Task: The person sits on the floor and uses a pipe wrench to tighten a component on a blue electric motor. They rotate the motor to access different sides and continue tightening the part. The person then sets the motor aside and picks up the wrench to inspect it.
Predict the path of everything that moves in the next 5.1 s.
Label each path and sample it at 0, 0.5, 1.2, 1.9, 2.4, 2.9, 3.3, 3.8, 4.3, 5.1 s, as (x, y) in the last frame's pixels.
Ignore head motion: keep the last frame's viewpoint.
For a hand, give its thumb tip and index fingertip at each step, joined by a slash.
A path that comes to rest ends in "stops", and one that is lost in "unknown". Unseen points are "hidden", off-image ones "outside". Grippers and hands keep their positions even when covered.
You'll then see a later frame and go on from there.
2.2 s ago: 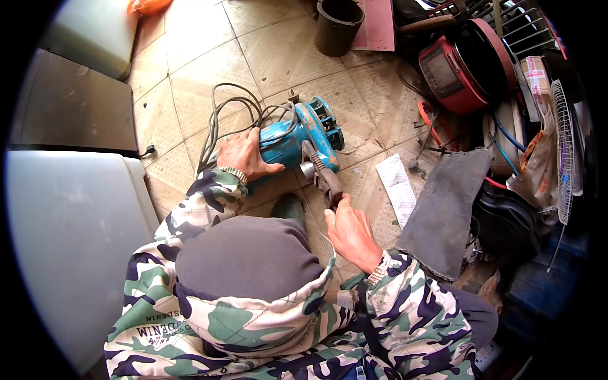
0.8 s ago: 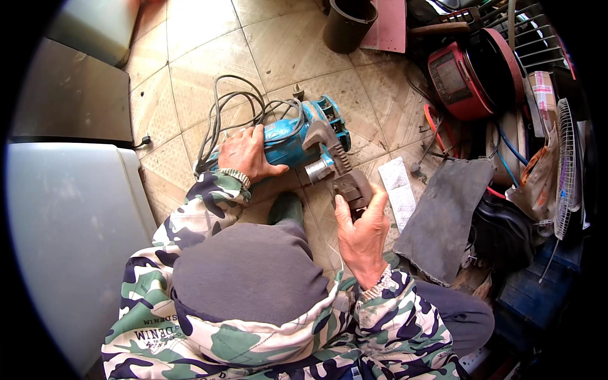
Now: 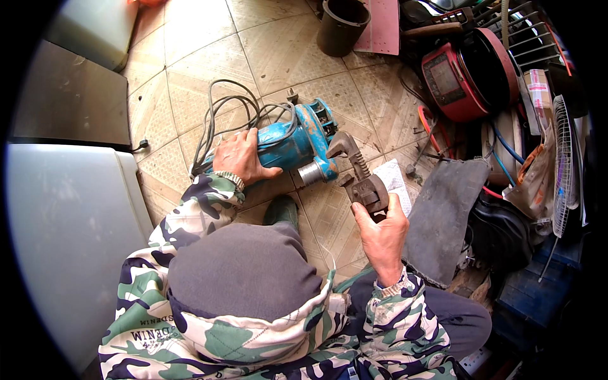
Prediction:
blue electric pump motor: (287, 144) (282, 145) (289, 154) (298, 156) (286, 150) (286, 150) (286, 150) (286, 150) (291, 150) (283, 145)
pipe wrench with red handle: (372, 199) (369, 189) (358, 186) (367, 187) (360, 207) (356, 202) (336, 206) (331, 208) stops
left hand: (275, 172)/(252, 132) (279, 169)/(256, 139) (275, 172)/(252, 133) (279, 129)/(272, 109) (352, 128)/(345, 141) (341, 127)/(337, 140) (301, 147)/(310, 143) (301, 174)/(315, 140) (281, 168)/(269, 120) (270, 168)/(255, 128)
right hand: (358, 207)/(375, 195) (357, 198)/(378, 183) (353, 189)/(366, 189) (359, 191)/(378, 182) (377, 190)/(358, 189) (335, 210)/(339, 213) (332, 222)/(340, 222) (331, 220)/(338, 218) (333, 229)/(342, 229) (331, 228)/(339, 232)

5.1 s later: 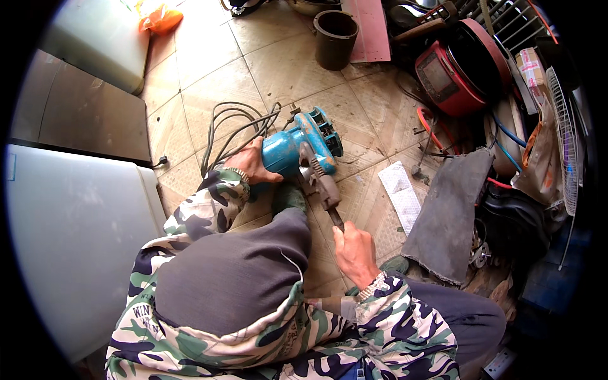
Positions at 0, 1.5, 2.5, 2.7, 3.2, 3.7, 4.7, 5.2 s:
blue electric pump motor: (283, 152) (288, 143) (306, 157) (300, 162) (277, 174) (278, 176) (279, 174) (274, 176)
pipe wrench with red handle: (333, 211) (360, 217) (374, 201) stops
coiled grey power cord: (233, 131) (233, 131) (233, 131) (233, 131) (233, 131) (252, 138) (183, 161) (177, 163)
left hand: (277, 178)/(262, 142) (275, 179)/(260, 142) (265, 192)/(261, 145) (260, 196)/(254, 165) (219, 193)/(202, 180) (247, 140)/(227, 124) (201, 193)/(208, 193) (190, 193)/(210, 186)
right hand: (335, 228)/(343, 232) (343, 181)/(352, 182) (333, 186)/(333, 185) (335, 187)/(336, 185) (339, 184)/(339, 184) (342, 198)/(340, 187) (348, 197)/(345, 190) (343, 199)/(341, 194)

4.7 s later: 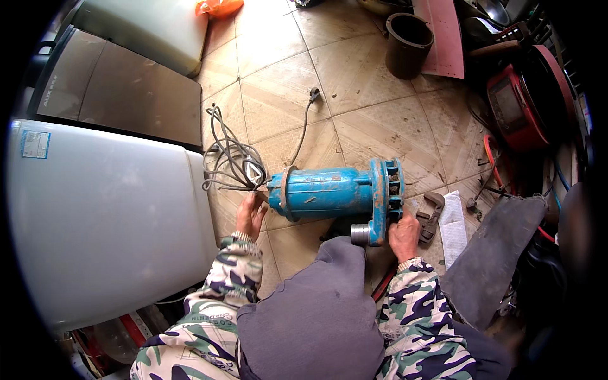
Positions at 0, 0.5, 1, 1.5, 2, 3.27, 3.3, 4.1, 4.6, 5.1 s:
blue electric pump motor: (333, 193) (327, 194) (329, 195) (331, 195) (332, 193) (346, 182) (346, 179) (353, 170) (364, 191) (372, 191)
coiled grey power cord: (233, 160) (227, 160) (231, 159) (227, 153) (226, 171) (244, 147) (243, 154) stops
left hand: (249, 193)/(257, 193) (238, 191)/(259, 186) (251, 176)/(262, 177) (254, 166)/(268, 169) (245, 191)/(249, 191) (268, 170)/(267, 176) (270, 169)/(266, 175) (311, 135)/(306, 138) (325, 159)/(314, 162) (357, 167)/(343, 166)
right hand: (398, 221)/(397, 213) (393, 221)/(392, 215) (395, 223)/(395, 216) (397, 222)/(396, 214) (393, 218)/(393, 212) (412, 181)/(417, 190) (412, 177)/(417, 187) (414, 181)/(415, 197) (432, 191)/(429, 206) (391, 255)/(403, 258)

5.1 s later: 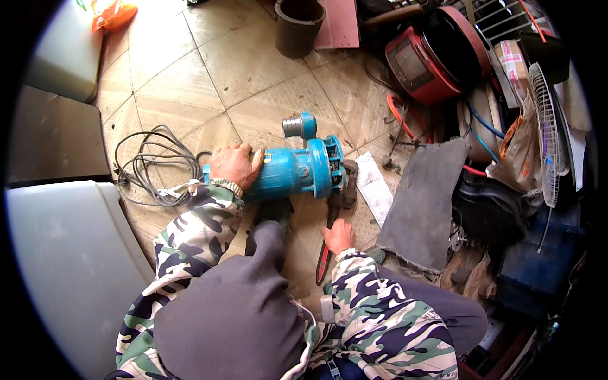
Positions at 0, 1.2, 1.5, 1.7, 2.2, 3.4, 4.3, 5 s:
blue electric pump motor: (282, 172) (277, 176) (278, 177) (267, 175) (258, 180) (284, 181) (280, 180) (283, 176)
pipe wrench with red handle: (333, 217) (324, 157) (319, 167) (306, 174) (299, 172) (306, 165) (306, 182) (303, 182)
left hand: (262, 151)/(248, 154) (264, 158)/(251, 159) (266, 157)/(253, 159) (254, 156)/(243, 160) (245, 164)/(234, 165) (298, 139)/(296, 109) (292, 134)/(293, 110) (291, 129)/(297, 108)
right hand: (321, 229)/(335, 229) (326, 165)/(342, 164) (325, 175)/(341, 173) (309, 183)/(317, 176) (302, 177)/(310, 178) (314, 174)/(325, 176) (312, 202)/(317, 179) (305, 215)/(316, 179)

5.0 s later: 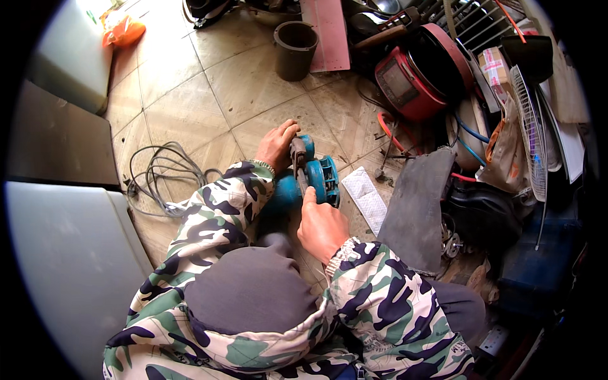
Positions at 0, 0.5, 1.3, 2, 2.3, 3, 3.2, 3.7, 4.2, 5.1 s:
left hand: (293, 148)/(298, 129) (294, 147)/(299, 131) (302, 140)/(298, 143) (293, 152)/(293, 143) (295, 136)/(295, 138) (295, 143)/(294, 143) (291, 134)/(288, 137) (294, 119)/(293, 140) (289, 131)/(297, 143) (306, 128)/(304, 144)
right hand: (308, 222)/(317, 190) (305, 227)/(314, 196) (302, 214)/(311, 189) (315, 242)/(319, 239) (314, 238)/(318, 235) (315, 240)/(318, 238) (310, 236)/(315, 234) (311, 239)/(320, 238) (333, 232)/(342, 232) (319, 215)/(338, 211)

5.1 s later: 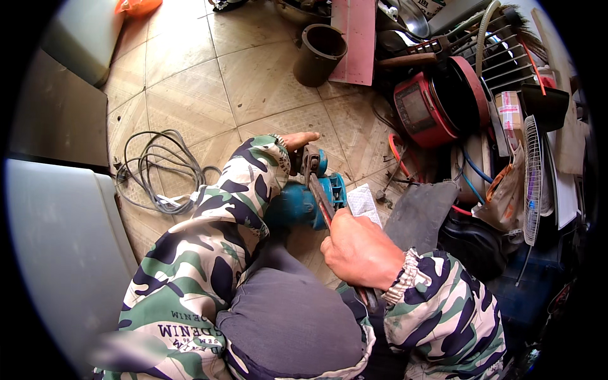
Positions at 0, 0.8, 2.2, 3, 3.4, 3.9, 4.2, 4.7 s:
pipe wrench with red handle: (326, 209) (317, 208) (317, 224) (319, 223) (358, 224) (372, 231) (355, 227) (339, 223)
left hand: (317, 138)/(311, 153) (310, 138)/(308, 156) (314, 139)/(311, 158) (311, 128)/(315, 158) (296, 138)/(304, 154) (298, 145)/(301, 158) (296, 144)/(298, 155) (240, 191)/(243, 182)
right hand: (329, 240)/(347, 236) (322, 254)/(334, 246) (318, 291)/(331, 276) (323, 279)/(333, 271) (366, 273)/(359, 267) (370, 263)/(368, 259) (343, 261)/(346, 259) (320, 263)/(326, 265)

